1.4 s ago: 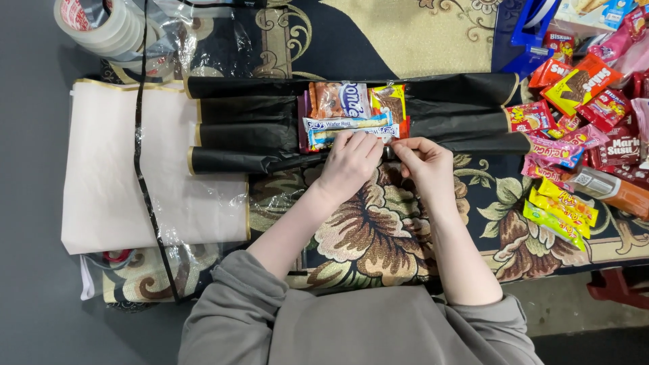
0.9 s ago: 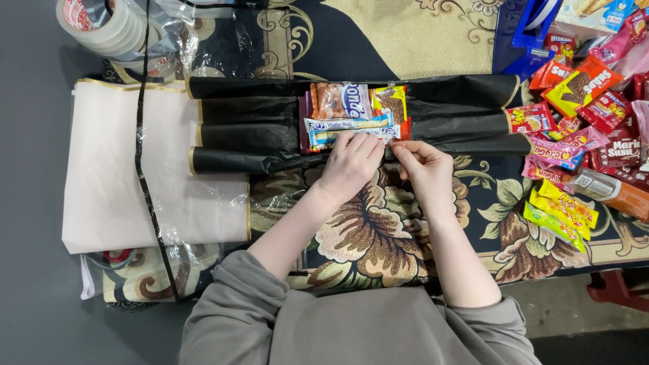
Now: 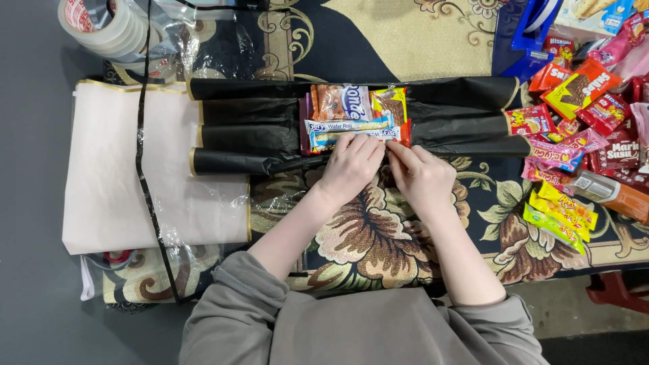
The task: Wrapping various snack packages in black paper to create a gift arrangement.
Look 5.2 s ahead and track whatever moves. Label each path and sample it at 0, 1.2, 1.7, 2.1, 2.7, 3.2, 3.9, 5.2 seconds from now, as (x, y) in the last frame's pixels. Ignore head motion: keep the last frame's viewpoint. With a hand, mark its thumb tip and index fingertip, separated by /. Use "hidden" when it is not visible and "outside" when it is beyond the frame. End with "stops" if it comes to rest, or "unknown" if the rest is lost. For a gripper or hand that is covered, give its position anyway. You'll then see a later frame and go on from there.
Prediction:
left hand: (383, 148)/(380, 147) (373, 150)/(379, 143) (338, 156)/(341, 148) (337, 154)/(339, 150) (337, 152)/(336, 151) (334, 149)/(333, 151) stops
right hand: (392, 153)/(388, 149) (396, 144)/(397, 148) (388, 153)/(388, 142) (352, 150)/(353, 150) (352, 148)/(354, 149) (348, 150)/(354, 150) (350, 146)/(353, 150) (536, 65)/(544, 73)

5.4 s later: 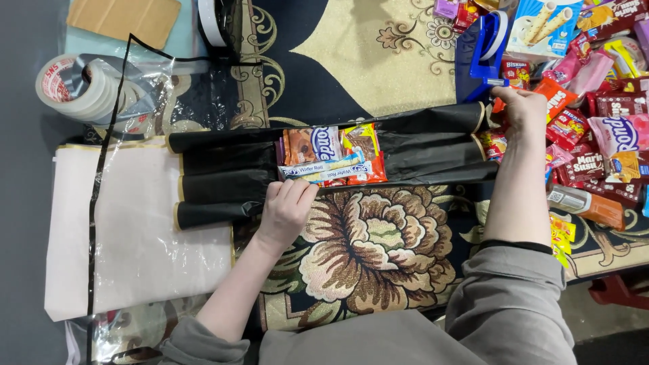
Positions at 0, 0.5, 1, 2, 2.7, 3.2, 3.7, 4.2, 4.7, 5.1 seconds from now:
left hand: (312, 183)/(312, 189) (311, 184)/(312, 192) (313, 189)/(315, 188) (310, 186)/(317, 187) (311, 185)/(318, 189) (311, 183)/(314, 189) (280, 199)/(283, 198) (282, 192)/(288, 194) (287, 189)/(290, 189) (287, 190)/(291, 192)
right hand: (491, 88)/(496, 92) (491, 98)/(492, 100) (390, 166)/(388, 148) (340, 190)/(351, 179) (345, 194)/(347, 180) (332, 183)/(330, 180) (332, 179)/(333, 182) (333, 178)/(334, 182) (334, 183)/(334, 183) (513, 91)/(508, 86)

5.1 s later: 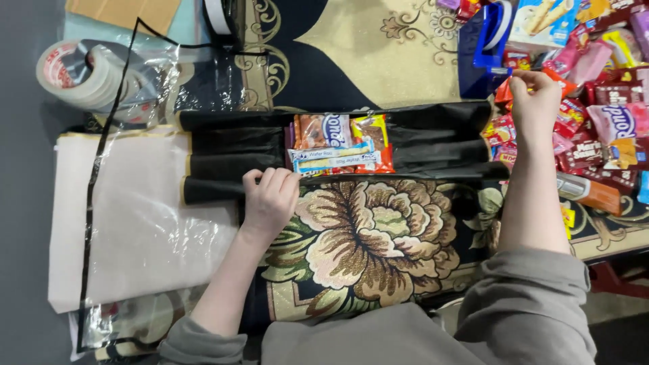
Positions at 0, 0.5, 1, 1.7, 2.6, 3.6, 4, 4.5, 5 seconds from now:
left hand: (295, 176)/(299, 179) (297, 181)/(299, 182) (297, 181)/(298, 181) (293, 182)/(296, 182) (292, 181)/(295, 183) (289, 181)/(294, 184) (290, 181)/(294, 185) (295, 183)/(295, 179) (300, 171)/(303, 157)
right hand: (515, 79)/(511, 74) (498, 62)/(523, 72) (498, 77)/(498, 84) (387, 150)/(382, 148) (319, 174)/(313, 173) (317, 183)/(312, 176) (316, 177)/(314, 175) (317, 179)/(311, 178) (331, 173)/(332, 151)

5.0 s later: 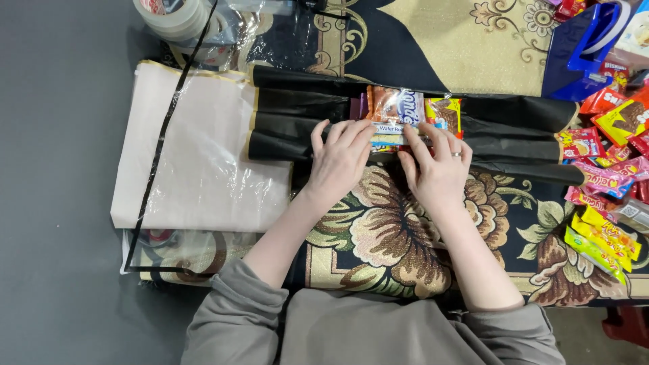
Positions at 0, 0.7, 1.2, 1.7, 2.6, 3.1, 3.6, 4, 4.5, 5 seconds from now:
black paper wrap with snack packs: (406, 124) (408, 124) (406, 124) (406, 125) (406, 124) (409, 124) (410, 125) (409, 125) (409, 126) (403, 137)
left hand: (368, 142)/(375, 128) (364, 114)/(367, 118) (373, 120)/(369, 116) (367, 120)/(366, 120) (371, 148)/(367, 139) (365, 132)/(360, 130) (368, 124)/(367, 121) (366, 116)/(367, 118) (358, 114)/(359, 116) (364, 171)/(369, 169)
right hand: (400, 150)/(406, 128) (392, 145)/(396, 121) (391, 146)/(393, 129) (389, 148)/(395, 130) (430, 144)/(440, 135) (425, 149)/(425, 135) (424, 148)/(423, 128) (416, 148)/(418, 128) (427, 170)/(444, 129) (448, 168)/(444, 159)

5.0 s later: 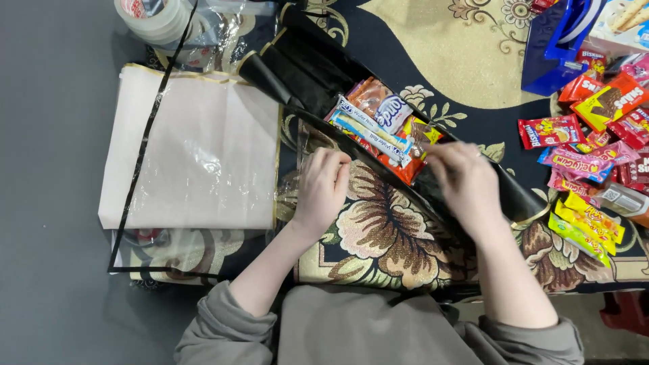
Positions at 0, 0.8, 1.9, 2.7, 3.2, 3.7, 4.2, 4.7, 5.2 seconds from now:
black paper wrap with snack packs: (383, 132) (383, 132) (378, 133) (378, 133) (378, 133) (396, 132) stops
clear plastic sheet with black border: (213, 142) (213, 142) (340, 175) (537, 81) (461, 81) (480, 64) (475, 90) stops
left hand: (345, 165)/(350, 163) (391, 195)/(397, 168) (375, 298)/(390, 286) (618, 114)/(637, 67) (353, 56)/(375, 51) (407, 149)/(408, 128) (402, 126)/(404, 122) (401, 128)/(402, 119) (397, 106)/(394, 104)
right hand: (428, 160)/(423, 151) (430, 123)/(432, 119) (420, 187)/(385, 174) (595, 124)/outside (517, 164)/(538, 140) (492, 146)/(531, 110) (483, 153)/(518, 120) (477, 156)/(507, 125) (479, 160)/(507, 130)

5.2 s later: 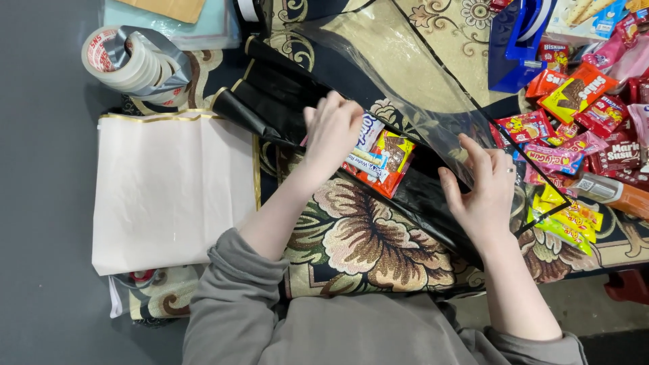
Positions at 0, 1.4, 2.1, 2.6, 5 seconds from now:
clear plastic sheet with black border: (431, 106) (415, 122) (365, 148) (363, 159) (185, 167)
left hand: (362, 121)/(360, 118) (365, 141)/(344, 108) (281, 165)/(255, 151) (351, 191)/(321, 164) (179, 179)/(175, 160)
right hand: (443, 168)/(464, 138) (396, 187)/(406, 182) (382, 248)/(386, 241) (392, 141)/(374, 122) (551, 158)/(558, 130)

